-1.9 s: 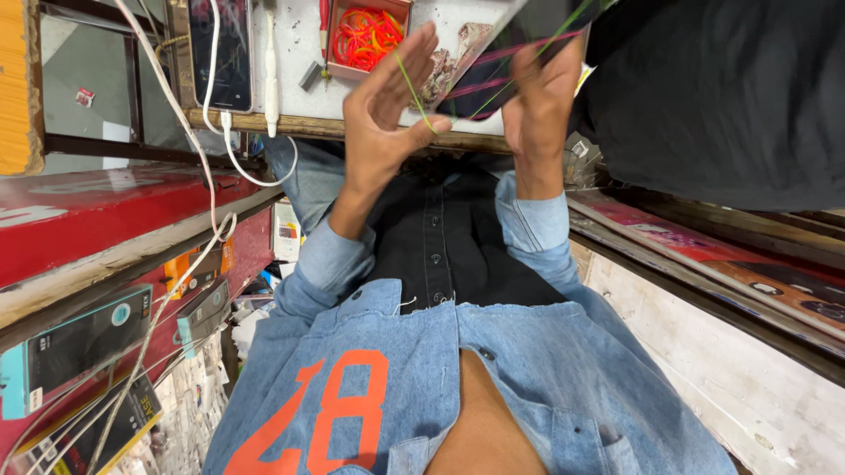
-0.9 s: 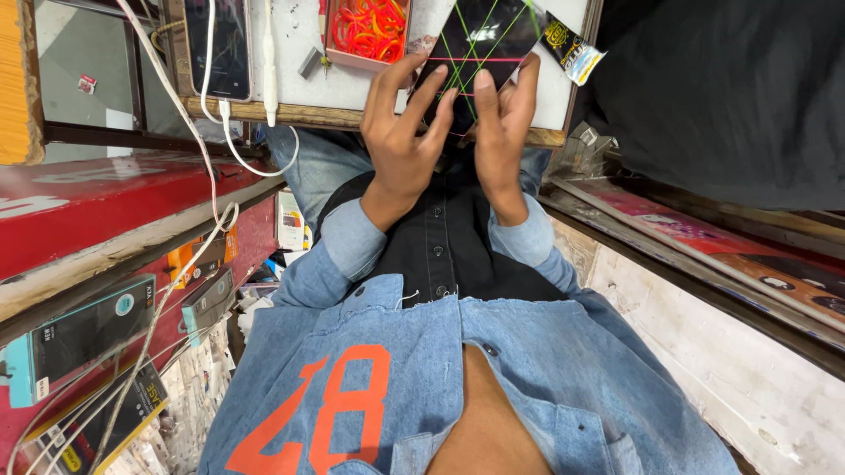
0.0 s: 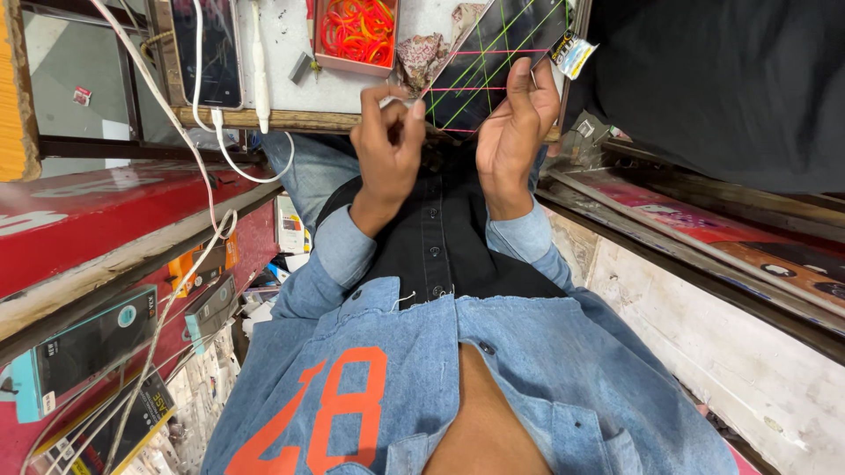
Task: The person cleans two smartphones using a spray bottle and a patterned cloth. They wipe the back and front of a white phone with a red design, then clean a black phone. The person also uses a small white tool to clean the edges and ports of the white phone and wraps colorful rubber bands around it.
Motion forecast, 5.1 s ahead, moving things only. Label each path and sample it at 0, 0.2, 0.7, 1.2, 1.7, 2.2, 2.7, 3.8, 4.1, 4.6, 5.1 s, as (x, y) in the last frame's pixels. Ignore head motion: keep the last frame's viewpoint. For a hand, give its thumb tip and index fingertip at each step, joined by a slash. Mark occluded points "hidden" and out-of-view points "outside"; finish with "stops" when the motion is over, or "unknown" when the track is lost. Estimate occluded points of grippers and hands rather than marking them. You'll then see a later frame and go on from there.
white phone with red design: (495, 63) (498, 61) (510, 75) (511, 76) (483, 99) (448, 126) (445, 127) (463, 92) (487, 77) stops
left hand: (416, 102)/(406, 100) (431, 99)/(433, 112) (423, 123)/(426, 90) (467, 147)/(447, 92) (442, 105)/(425, 62) (452, 96)/(447, 74) (446, 100)/(440, 63) (430, 125)/(425, 80) (450, 156)/(441, 85) (446, 153)/(441, 86) (470, 157)/(447, 81)
right hand: (525, 64)/(527, 38) (527, 56)/(520, 39) (526, 52)/(504, 11) (529, 53)/(500, 27) (477, 118)/(458, 69) (438, 151)/(431, 110) (429, 158)/(414, 115) (476, 73)/(478, 40) (522, 57)/(495, 26) (529, 52)/(486, 22) (534, 54)/(492, 24)

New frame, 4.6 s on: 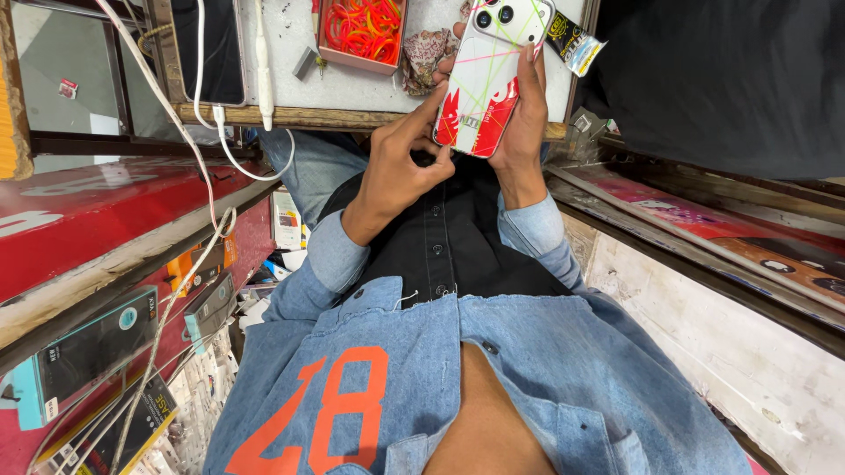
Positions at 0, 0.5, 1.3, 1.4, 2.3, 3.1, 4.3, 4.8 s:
white phone with red design: (491, 77) (495, 76) (431, 131) (431, 135) (466, 107) (464, 103) (463, 90) (465, 85)
pink box of rubber bands: (362, 29) (362, 29) (345, 26) (344, 28) hidden (365, 37) hidden hidden
left hand: (448, 152)/(443, 83) (472, 156)/(449, 79) (424, 14)/(412, 54) (425, 17)/(412, 56) unknown
right hand: (533, 49)/(490, 17) (539, 50)/(496, 19) (434, 94)/(460, 44) (434, 95)/(459, 48) (488, 66)/(478, 36) (492, 66)/(487, 37) (475, 63)/(469, 34) (473, 65)/(472, 35)

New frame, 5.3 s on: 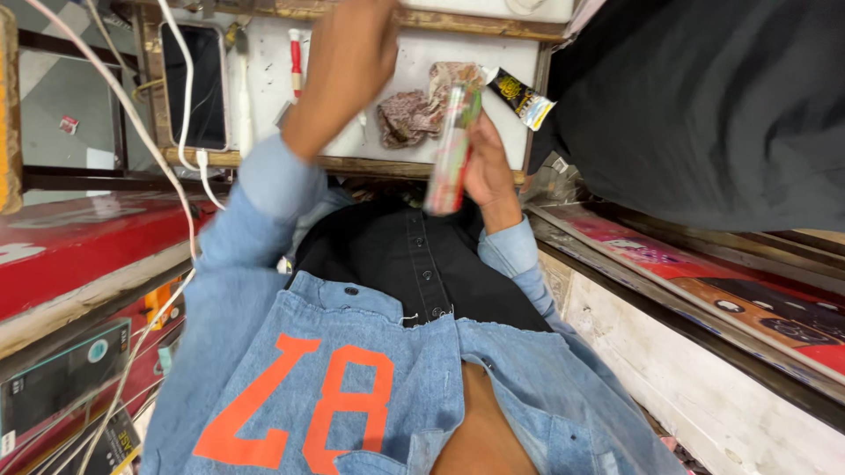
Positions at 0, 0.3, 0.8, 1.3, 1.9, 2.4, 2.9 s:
white phone with red design: (453, 148) (487, 152) (422, 123) (416, 108) stops
patterned cloth: (422, 108) (438, 110) (348, 108) (415, 135) (415, 150) (413, 146) (399, 140)
clear spray bottle: (524, 4) hidden hidden hidden hidden hidden (520, 39)
right hand: (472, 126)/(459, 96) (511, 116)/(471, 105) (439, 123)/(464, 84) (416, 128)/(421, 109) (424, 147)/(412, 119) (444, 107)/(444, 85) (491, 29)/outside

